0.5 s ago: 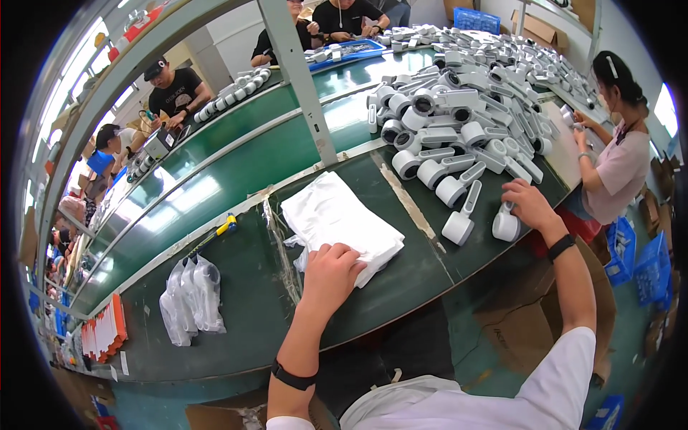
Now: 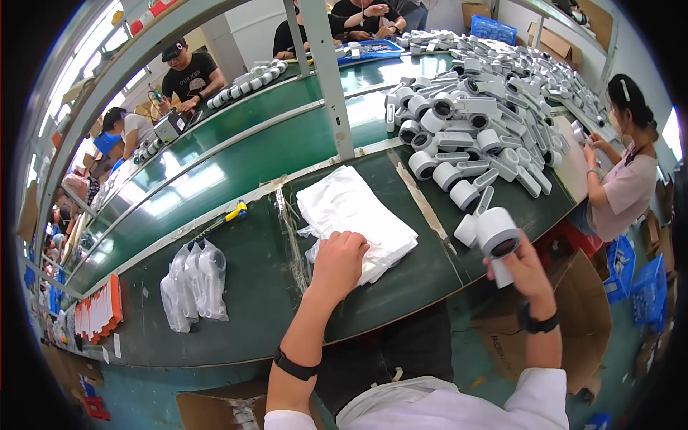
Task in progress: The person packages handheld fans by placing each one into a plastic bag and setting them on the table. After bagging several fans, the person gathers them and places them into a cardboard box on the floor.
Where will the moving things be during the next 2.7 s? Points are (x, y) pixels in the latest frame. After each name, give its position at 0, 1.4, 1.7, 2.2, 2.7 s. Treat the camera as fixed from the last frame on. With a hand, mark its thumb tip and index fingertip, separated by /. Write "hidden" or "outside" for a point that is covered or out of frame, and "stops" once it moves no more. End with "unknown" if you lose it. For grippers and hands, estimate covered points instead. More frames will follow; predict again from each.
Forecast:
white handheld fan: (498, 241) (390, 273) (410, 262) (332, 280) (311, 265)
clear plastic bag: (355, 223) (395, 272) (412, 262) (346, 284) (319, 265)
left hand: (366, 249)/(365, 244) (404, 301)/(409, 296) (421, 330)/(422, 315) (348, 276)/(356, 263) (340, 277)/(324, 255)
right hand: (501, 252)/(497, 237) (406, 288)/(413, 248) (412, 276)/(413, 255) (391, 283)/(381, 277) (391, 301)/(401, 273)

